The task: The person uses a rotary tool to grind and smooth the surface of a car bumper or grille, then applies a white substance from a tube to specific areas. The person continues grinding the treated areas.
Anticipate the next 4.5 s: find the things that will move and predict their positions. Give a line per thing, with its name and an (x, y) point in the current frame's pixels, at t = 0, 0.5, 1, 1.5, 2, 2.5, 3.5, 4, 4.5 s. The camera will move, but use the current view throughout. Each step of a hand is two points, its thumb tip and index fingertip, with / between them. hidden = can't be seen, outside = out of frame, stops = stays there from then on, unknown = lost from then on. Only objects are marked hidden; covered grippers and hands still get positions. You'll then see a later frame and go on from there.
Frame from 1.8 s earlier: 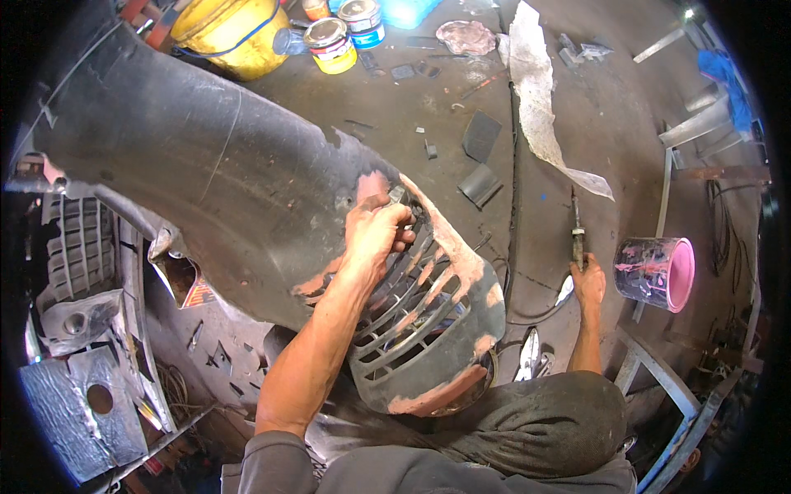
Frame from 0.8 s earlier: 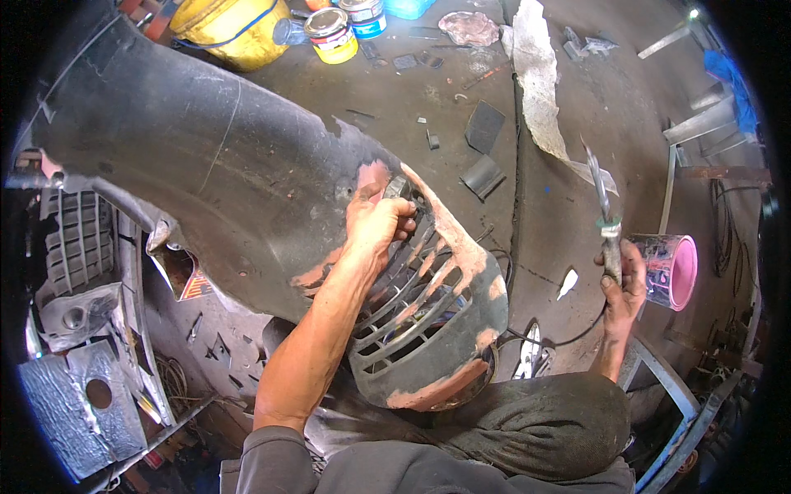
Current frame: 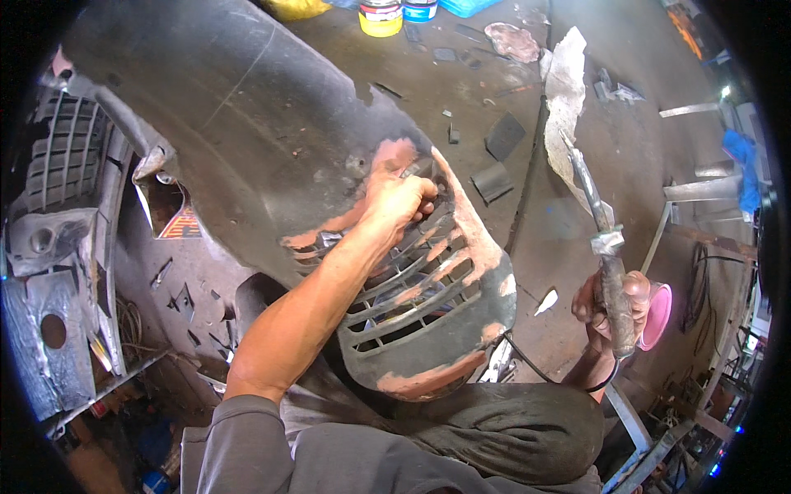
corded soldering iron: (607, 242) (529, 224) (494, 216) (486, 210) (487, 195) (482, 186) stops
left hand: (432, 189)/(407, 170) (431, 193)/(398, 168) (431, 194)/(398, 168) (433, 195)/(399, 170) (432, 194)/(402, 163) (433, 193)/(426, 182) stops
right hand: (619, 327)/(620, 287) (541, 277)/(562, 236) (516, 252)/(524, 218) (509, 244)/(511, 212) (510, 205)/(512, 191) (502, 195)/(500, 180) (497, 190)/(500, 179) stops

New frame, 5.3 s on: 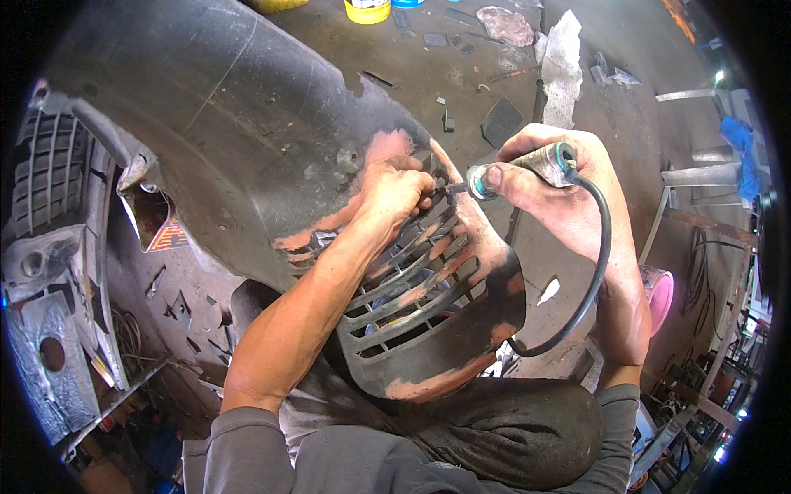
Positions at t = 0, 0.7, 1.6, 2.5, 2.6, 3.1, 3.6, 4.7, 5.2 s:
left hand: (431, 185)/(422, 171) (417, 177)/(420, 177) (424, 182)/(409, 167) stops
right hand: (497, 180)/(506, 169) (491, 182)/(501, 171) (498, 180)/(506, 167) (499, 191)/(502, 182) (494, 196)/(499, 183) (489, 207)/(496, 193) stops

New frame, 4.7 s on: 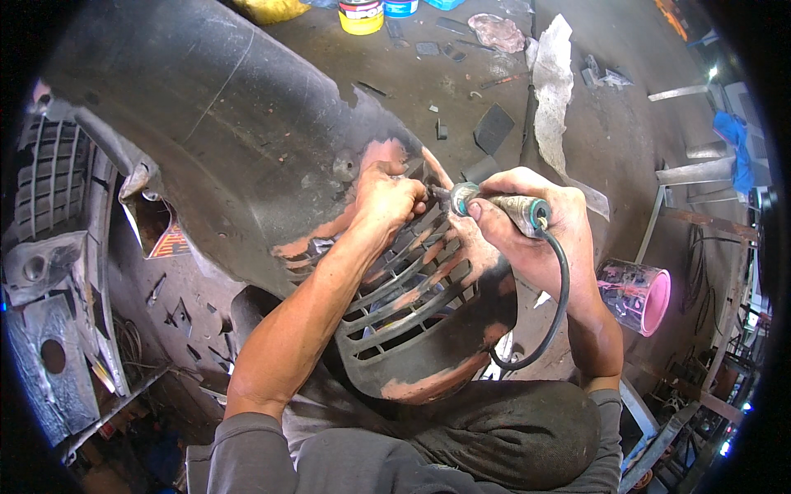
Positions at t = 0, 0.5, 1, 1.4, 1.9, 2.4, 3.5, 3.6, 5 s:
corded soldering iron: (467, 199) (467, 199) (467, 200) (497, 190) (473, 191) (468, 191) hidden hidden (465, 191)
right hand: (478, 210)/(484, 195) (477, 212)/(484, 197) (477, 212)/(484, 196) (512, 209)/(521, 184) (484, 199)/(491, 185) (482, 196)/(486, 184) unknown

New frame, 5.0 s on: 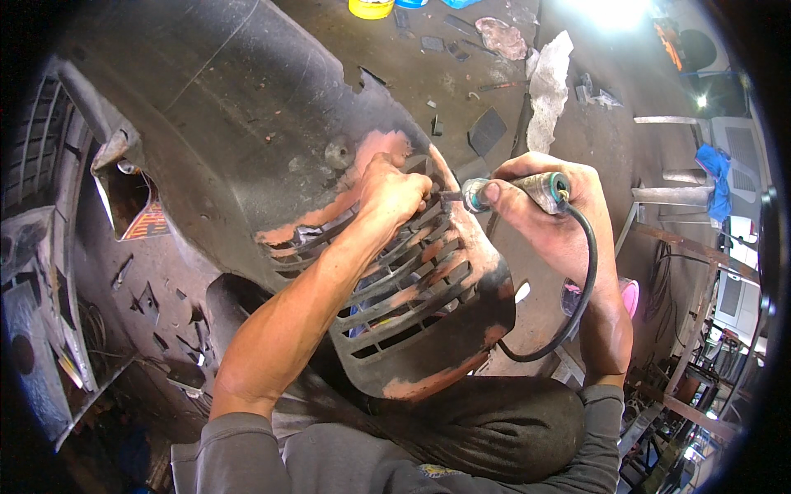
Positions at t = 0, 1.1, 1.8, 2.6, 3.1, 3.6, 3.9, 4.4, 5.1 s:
corded soldering iron: (477, 195) (523, 257) (510, 271) stops
small white glue bottle: (523, 291) (523, 291) (523, 291) (570, 293) outside outside outside hidden hidden
small dark plastic fragment: hidden hidden hidden (420, 233) (510, 379) (515, 413) (518, 413) (537, 407) (548, 414)
left hand: (421, 187)/(398, 164) (413, 181)/(407, 177) (407, 172)/(399, 169) (405, 229)/(412, 206) (481, 391)/(514, 357) (494, 421)/(528, 390) (498, 416)/(530, 391) (523, 414)/(559, 378) (532, 424)/(567, 387)
right hand: (492, 194)/(500, 186) (517, 288)/(517, 270) (512, 302)/(527, 283) (567, 287)/(565, 280) (637, 431)/(694, 409) (621, 440)/(663, 442) (631, 441)/(673, 450) outside outside

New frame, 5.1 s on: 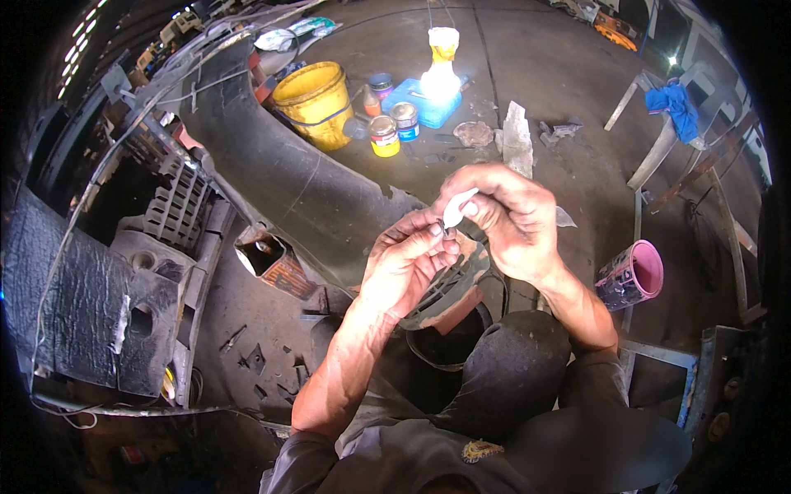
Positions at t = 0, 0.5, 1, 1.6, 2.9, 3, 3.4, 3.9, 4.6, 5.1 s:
small white glue bottle: (457, 207) (455, 213) (462, 219) (452, 225) (457, 231) (462, 235) (463, 238) (558, 199) (562, 289) (559, 287)
left hand: (430, 228)/(443, 215) (428, 230)/(439, 219) (426, 229)/(438, 216) (429, 232)/(440, 216) (430, 232)/(441, 218) (431, 231)/(439, 218) (429, 231)/(436, 219) (407, 246)/(403, 240) (429, 240)/(421, 237) (427, 241)/(422, 237)
right hand: (468, 200)/(453, 188) (467, 206)/(448, 196) (474, 214)/(456, 200) (470, 222)/(451, 207) (466, 229)/(450, 214) (471, 232)/(456, 216) (468, 231)/(450, 219) (595, 208)/(598, 188) (575, 295)/(576, 293) (571, 294)/(573, 292)

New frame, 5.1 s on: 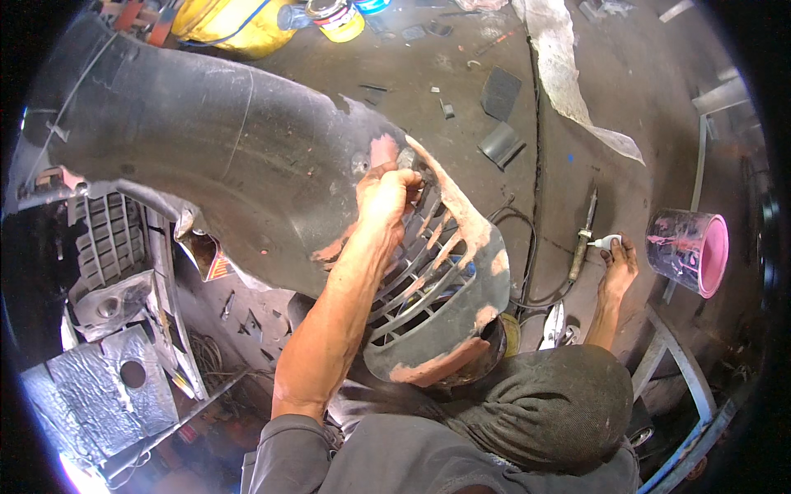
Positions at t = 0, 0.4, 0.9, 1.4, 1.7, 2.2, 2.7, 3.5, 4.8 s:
left hand: (414, 178)/(408, 167) (417, 178)/(414, 176) (414, 179)/(411, 178) (409, 171)/(405, 173) (417, 170)/(413, 172) (420, 176)/(418, 174) stops
right hand: (616, 240)/(618, 235) (617, 244)/(620, 237) (627, 246)/(636, 242) (662, 226)/(667, 216) (633, 222)/(633, 211) (600, 192)/(598, 180) (483, 165)/(469, 155) (444, 196)/(443, 188) (569, 158)/(551, 145)

